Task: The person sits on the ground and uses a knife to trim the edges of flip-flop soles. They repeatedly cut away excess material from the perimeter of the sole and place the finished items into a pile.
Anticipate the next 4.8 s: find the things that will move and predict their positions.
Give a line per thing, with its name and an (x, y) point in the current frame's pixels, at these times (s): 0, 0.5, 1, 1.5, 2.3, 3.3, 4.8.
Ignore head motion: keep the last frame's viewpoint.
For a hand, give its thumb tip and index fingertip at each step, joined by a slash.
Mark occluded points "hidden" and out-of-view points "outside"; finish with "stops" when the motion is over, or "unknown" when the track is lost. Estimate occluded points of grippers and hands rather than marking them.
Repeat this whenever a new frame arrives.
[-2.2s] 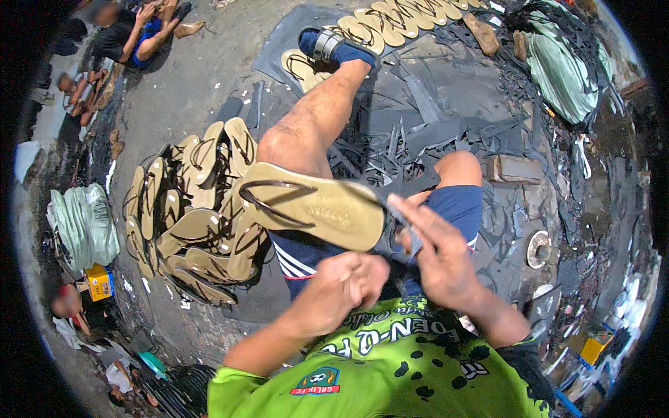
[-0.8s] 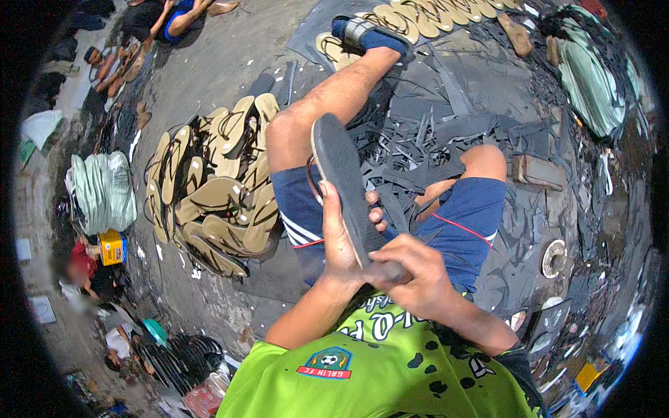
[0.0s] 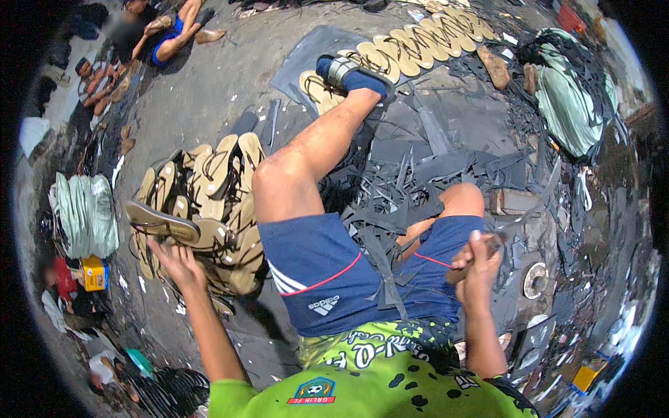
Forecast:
long curved knife: (500, 238) (483, 217) (485, 216) (536, 205) (540, 224) (499, 164) hidden
tan flip-flop with brown straps: (162, 222) (176, 233) stops
rubber sheet with row of flip-flops: (406, 52) (406, 52) (406, 52) (422, 53) (485, 103) (441, 157) (443, 167)
tan flip-flop with brown straps: (317, 91) (317, 91) (317, 91) (327, 82) (401, 104) (298, 258) (345, 264)
tan flip-flop with brown straps: hidden (341, 83) (341, 83) (341, 83) (397, 93) (335, 229) (391, 225)
left hand: (153, 245)/(170, 228) (204, 203)/(200, 189) (313, 116)/(309, 124) (322, 95)/(321, 96) (401, 139)/(393, 122) (297, 283)/(311, 272) (365, 295)/(371, 273)
right hand: (474, 236)/(477, 243) (469, 229)/(472, 238) (469, 232)/(471, 243) (525, 219)/(534, 209) (524, 238)/(535, 232) (490, 150)/(496, 152) (368, 279)/(369, 259)

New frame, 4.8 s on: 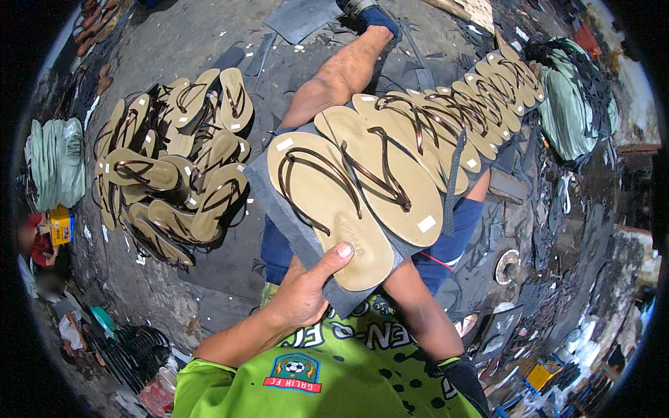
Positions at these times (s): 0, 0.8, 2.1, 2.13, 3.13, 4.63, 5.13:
long curved knife: hidden (330, 155) (370, 285) (371, 281) (324, 175) (465, 168) (456, 175)
rubber sheet with row of flip-flops: (439, 131) (450, 118) stops
tan flip-flop with brown straps: (329, 209) (295, 246) (299, 262) (302, 262) (319, 243) (329, 204) (334, 188)
left hand: (348, 250)/(353, 226) (320, 326)/(315, 282) (273, 197)/(296, 203) (277, 199)/(298, 202) (313, 198)/(321, 192) (383, 193)/(377, 141) (363, 211)/(371, 189)
right hand: (348, 233)/(352, 211) (331, 176)/(320, 187) (392, 303)/(391, 282) (393, 300)/(393, 278) (375, 210)/(370, 183) (431, 204)/(433, 178) (420, 223)/(434, 199)

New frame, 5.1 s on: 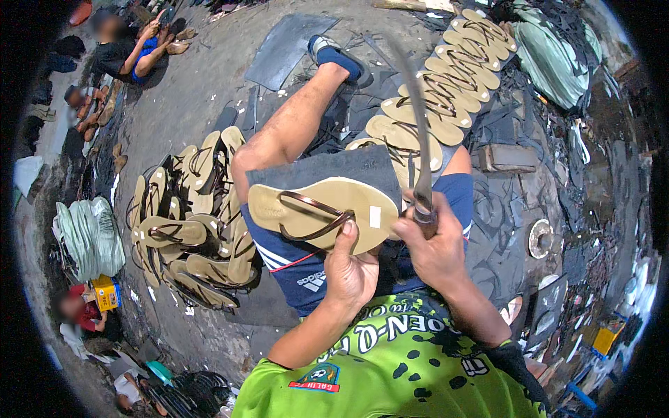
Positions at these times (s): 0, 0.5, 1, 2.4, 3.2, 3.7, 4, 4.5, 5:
long curved knife: (423, 167) (403, 235) (371, 235) (339, 250) (353, 300) (344, 277) (319, 240) (342, 242) (370, 244)
tan flip-flop with brown straps: (324, 212) (326, 200) (321, 224) (318, 240) (321, 279) (324, 272) (326, 272) (331, 274) (316, 253)
left hand: (347, 225)/(354, 204) (325, 209)/(337, 195) (336, 254)/(345, 232) (262, 240)/(311, 223) (311, 262)/(319, 245) (309, 258)/(311, 238) (311, 256)/(312, 238) (323, 260)/(319, 235) (258, 199)/(297, 191)
right hand: (401, 221)/(411, 196) (427, 264)/(429, 237) (411, 266)/(405, 241) (388, 284)/(367, 249) (407, 323)/(391, 300) (396, 298)/(378, 272) (375, 269)/(354, 236) (375, 150)/(370, 153) (362, 297)/(359, 259)

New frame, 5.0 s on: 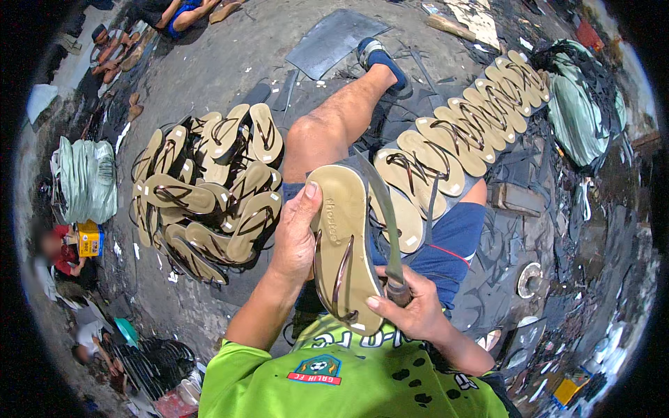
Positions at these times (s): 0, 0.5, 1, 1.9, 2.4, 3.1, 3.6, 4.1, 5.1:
long curved knife: (394, 251) (385, 251) (361, 203) (347, 185) (439, 220) (377, 240) (376, 242) (454, 212) (453, 214)
tan flip-flop with brown straps: (345, 249) (340, 274) (344, 272) (363, 289) (252, 178) (325, 214) (323, 215) (259, 202) hidden
tan flip-flop with brown straps: (402, 214) (402, 214) (402, 214) (402, 214) (402, 214) (402, 214) (402, 214) (402, 214) (399, 199)
left hand: (302, 184)/(340, 185) (323, 206)/(347, 213) (341, 196)/(354, 206) (390, 262)/(391, 246) (279, 191)/(292, 175) (351, 232)/(361, 221) (354, 242)/(363, 229) (281, 213)/(297, 198) (400, 193)/(406, 193)
right hand: (376, 300)/(380, 263) (407, 274)/(404, 247) (407, 233)/(391, 199) (387, 193)/(376, 184) (445, 245)/(445, 215) (417, 279)/(414, 249) (410, 279)/(407, 246) (436, 238)/(446, 222) (447, 231)/(452, 228)

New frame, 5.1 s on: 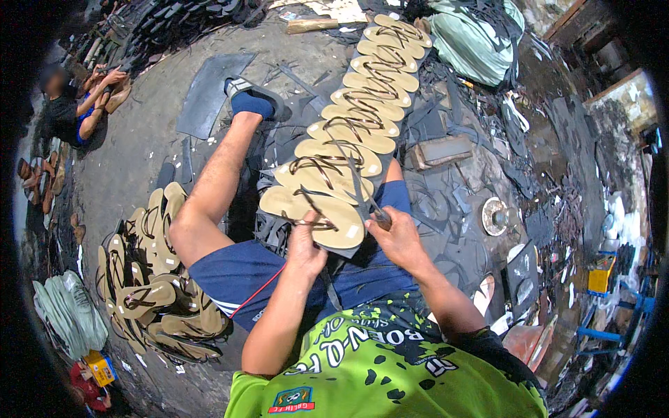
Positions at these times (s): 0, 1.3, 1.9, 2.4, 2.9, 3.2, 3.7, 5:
long curved knife: (371, 204) hidden hidden (243, 251) (310, 295) (295, 281) (280, 270) (316, 227)
rubber sheet with row of flip-flops: (358, 125) (319, 158) (308, 162) (326, 158) stops
tan flip-flop with brown straps: (311, 216) (254, 285) (252, 288) (235, 317) (246, 332) (242, 333) (239, 310) (130, 239)
left hand: (311, 209)/(319, 206) (263, 284)/(276, 272) (277, 294)/(277, 285) (271, 329)/(269, 300) (197, 288)/(215, 271) (221, 285)/(240, 273) (241, 279)/(255, 261) (164, 284)/(166, 266)
right hand: (371, 223)/(378, 217) (343, 292)/(340, 279) (296, 288)/(283, 268) (263, 274)/(266, 275) (327, 334)/(314, 310) (338, 310)/(320, 293) (319, 274)/(293, 260) (333, 249)/(313, 226)

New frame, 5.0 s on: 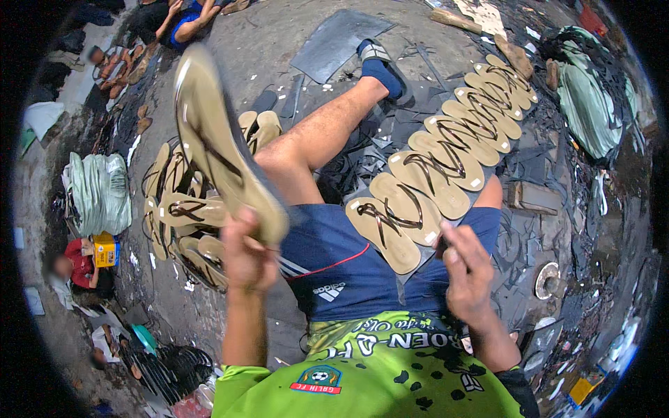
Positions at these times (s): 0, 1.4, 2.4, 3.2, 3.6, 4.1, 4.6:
long curved knife: (441, 225) (383, 249) (361, 157) (376, 300) (369, 238) (348, 208) (463, 194)
tan flip-flop with brown straps: (225, 152) (332, 237) (347, 254) (336, 296) (349, 281) (351, 278) (264, 124)
left hand: (242, 215)/(249, 195) (342, 268)/(359, 252) (349, 283)/(363, 281) (300, 237)/(326, 236) (331, 227)/(346, 220) (349, 233)/(364, 223) (232, 187)/(241, 174)
right hand: (445, 252)/(440, 224) (407, 281)/(397, 256) (370, 192)/(370, 169) (399, 312)/(393, 290) (396, 267)/(390, 235) (384, 236)/(372, 211) (463, 220)/(447, 205)

